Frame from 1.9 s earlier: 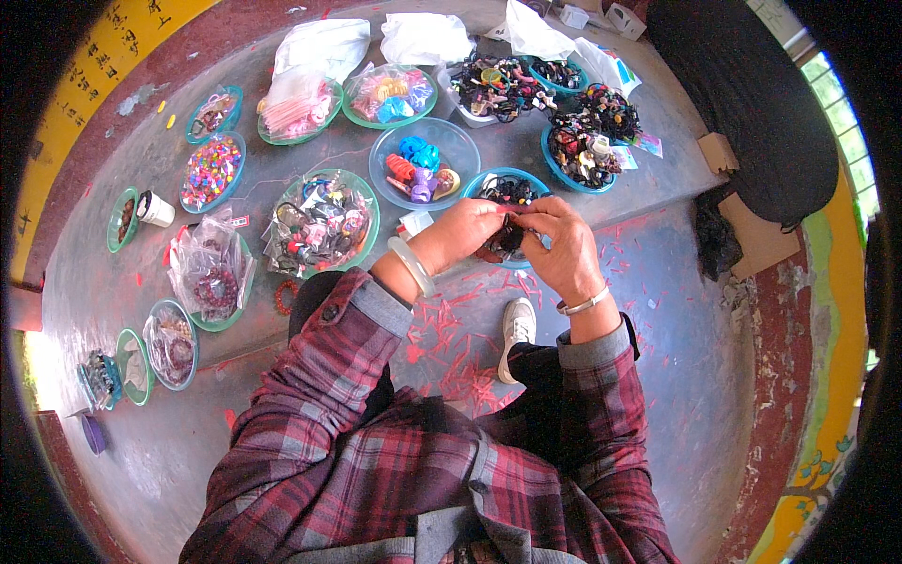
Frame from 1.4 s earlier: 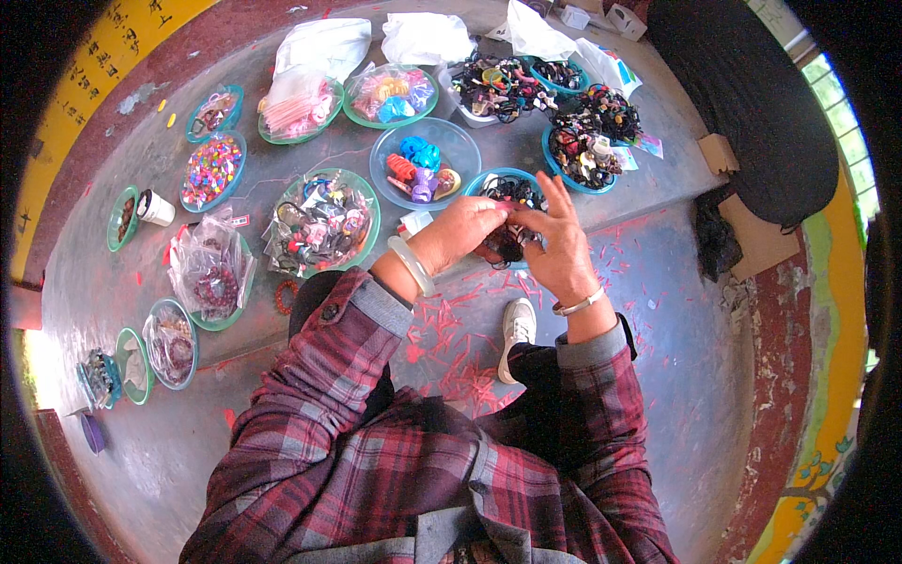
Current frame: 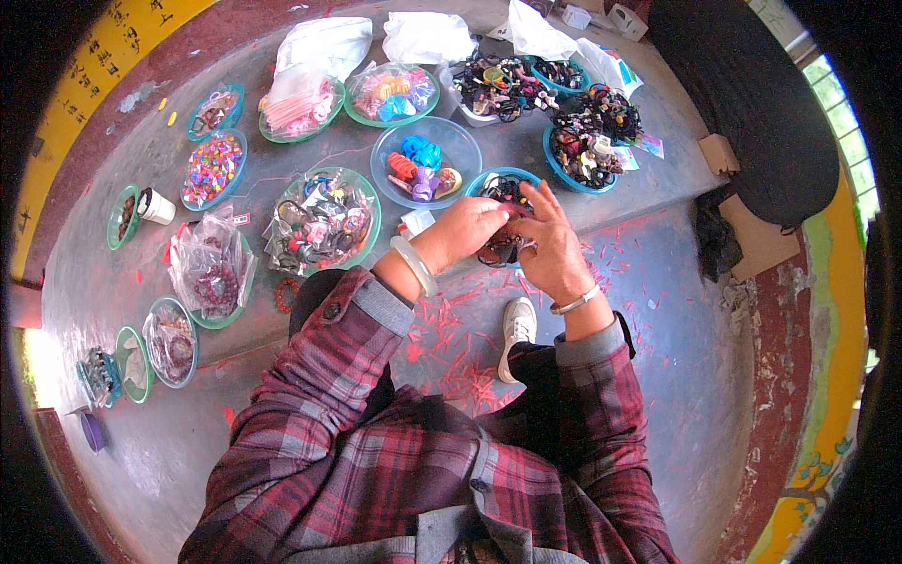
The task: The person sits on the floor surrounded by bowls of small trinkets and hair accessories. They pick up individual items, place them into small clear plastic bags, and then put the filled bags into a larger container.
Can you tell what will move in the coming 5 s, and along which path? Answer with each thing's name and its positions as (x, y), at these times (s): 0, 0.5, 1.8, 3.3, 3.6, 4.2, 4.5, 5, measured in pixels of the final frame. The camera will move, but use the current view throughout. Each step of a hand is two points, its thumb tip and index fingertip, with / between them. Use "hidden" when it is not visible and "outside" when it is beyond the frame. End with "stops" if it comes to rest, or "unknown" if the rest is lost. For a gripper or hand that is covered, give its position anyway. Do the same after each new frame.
small clear bag with black hair ties: (505, 235) (505, 235) (502, 228) (511, 220) (498, 221) (504, 207) (500, 205) (520, 219)
left hand: (504, 213)/(516, 218) (504, 213)/(518, 217) (497, 201)/(514, 210) (500, 200)/(509, 205) (497, 196)/(506, 197) (488, 197)/(496, 196) (487, 197)/(495, 197) (499, 199)/(510, 202)
right hand: (530, 247)/(506, 230) (535, 244)/(512, 223) (524, 241)/(509, 209) (532, 212)/(526, 211) (581, 191)/(537, 170) unknown

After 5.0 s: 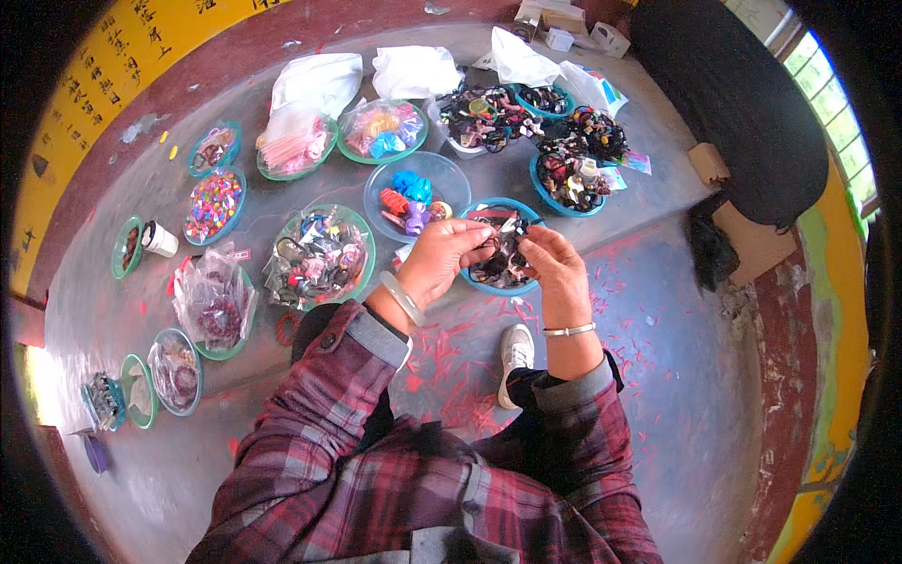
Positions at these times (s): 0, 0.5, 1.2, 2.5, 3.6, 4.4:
small clear bag with black hair ties: (503, 248) (503, 254) (506, 250) (498, 267) stops
left hand: (482, 230)/(494, 232) (490, 235)/(502, 237) (483, 230)/(500, 234) (500, 268)/(505, 264) (488, 284)/(493, 281) (494, 279)/(497, 276)
right hand: (529, 242)/(530, 231) (522, 247)/(518, 248) (538, 242)/(537, 238) (505, 265)/(509, 262) (502, 277)/(505, 269) (505, 271)/(507, 266)

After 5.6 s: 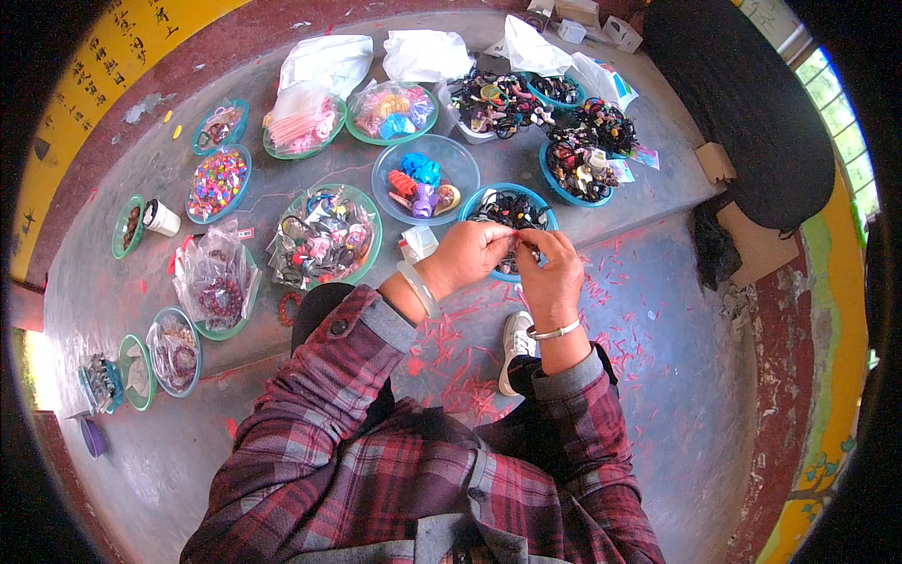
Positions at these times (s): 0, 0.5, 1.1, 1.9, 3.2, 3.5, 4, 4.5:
right hand: (525, 245)/(524, 235) (519, 249)/(522, 252) (526, 242)/(523, 233) (525, 245)/(525, 239) (524, 246)/(525, 243) (526, 246)/(528, 247) (531, 244)/(530, 237) (558, 233)/(553, 228)

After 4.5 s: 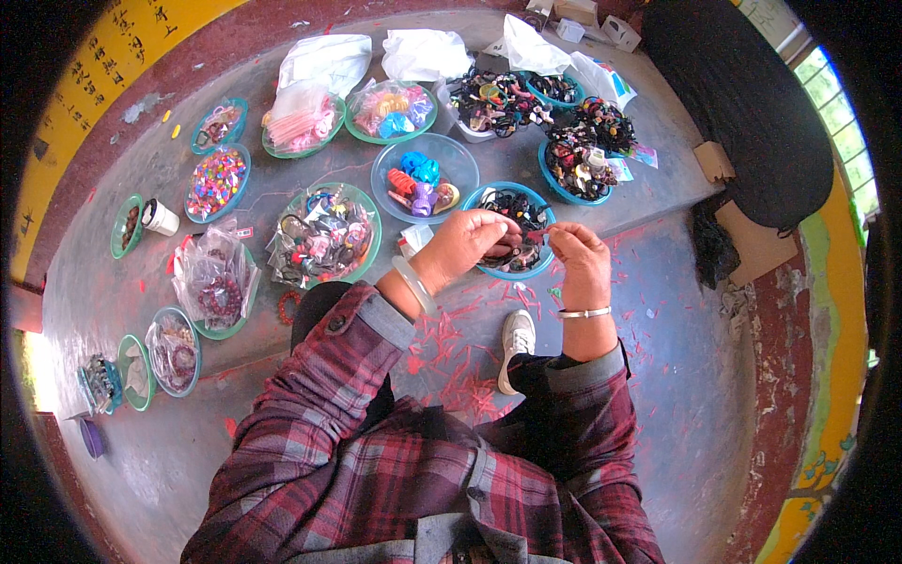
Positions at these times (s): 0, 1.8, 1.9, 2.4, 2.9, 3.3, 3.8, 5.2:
thin red peel-off strip: (536, 233) (626, 283) (626, 285) hidden hidden hidden hidden hidden
right hand: (558, 231)/(552, 226) (624, 293)/(634, 278) (627, 290)/(634, 274) (628, 282)/(638, 268) (637, 280)/(641, 270) (642, 271)/(639, 268) (642, 266)/(631, 267) (536, 236)/(534, 233)

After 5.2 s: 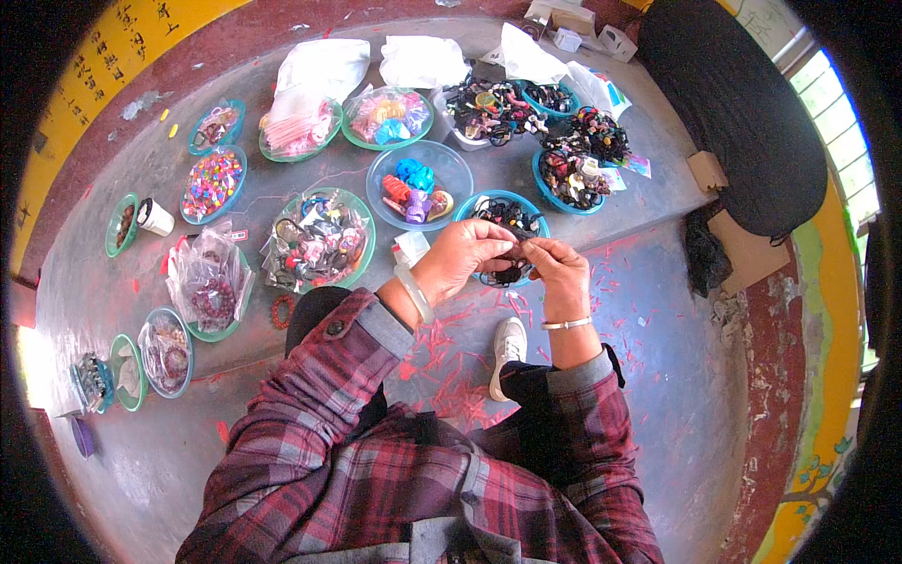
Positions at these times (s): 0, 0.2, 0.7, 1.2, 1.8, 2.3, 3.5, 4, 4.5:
small clear bag with black hair ties: (510, 259) (510, 260) (508, 269) (507, 271) (509, 263) (512, 259) (510, 272) (515, 265) (482, 235)
left hand: (507, 240)/(514, 240) (504, 238)/(512, 239) (502, 235)/(515, 235) (497, 231)/(512, 233) (503, 236)/(511, 229) (505, 235)/(514, 234) (513, 262)/(518, 255) (514, 248)/(515, 249) (475, 210)/(477, 215)
right hand: (529, 245)/(528, 241) (528, 246)/(527, 242) (532, 248)/(530, 238) (537, 250)/(531, 246) (547, 254)/(535, 241) (532, 247)/(531, 241) (530, 259)/(529, 253) (543, 251)/(544, 250) (562, 234)/(555, 223)

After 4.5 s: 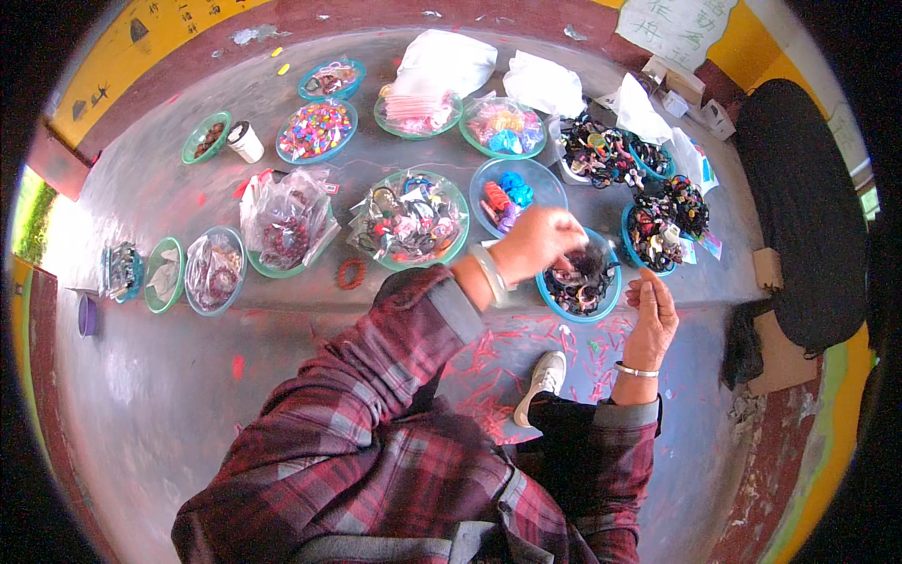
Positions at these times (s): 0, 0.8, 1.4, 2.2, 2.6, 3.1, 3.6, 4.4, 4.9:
small clear bag with black hair ties: (582, 264) (427, 227) (441, 219) hidden hidden hidden hidden hidden hidden
small clear packet with dark hair accessory: hidden hidden hidden (474, 263) (470, 268) (373, 188) (386, 201) (395, 198) hidden
left hand: (583, 239)/(582, 244) (424, 224)/(427, 225) (431, 217)/(438, 200) (461, 276)/(464, 270) (465, 267)/(473, 261) (374, 191)/(369, 185) (381, 197)/(379, 198) (427, 203)/(426, 202) (424, 182)/(460, 180)
right hand: (646, 285)/(643, 274) (604, 289)/(598, 284) (601, 290)/(594, 283) (589, 297)/(585, 289) (584, 297)/(580, 291) (579, 297)/(576, 291) (576, 299)/(574, 292) (573, 301)/(570, 295) (569, 298)/(567, 298)

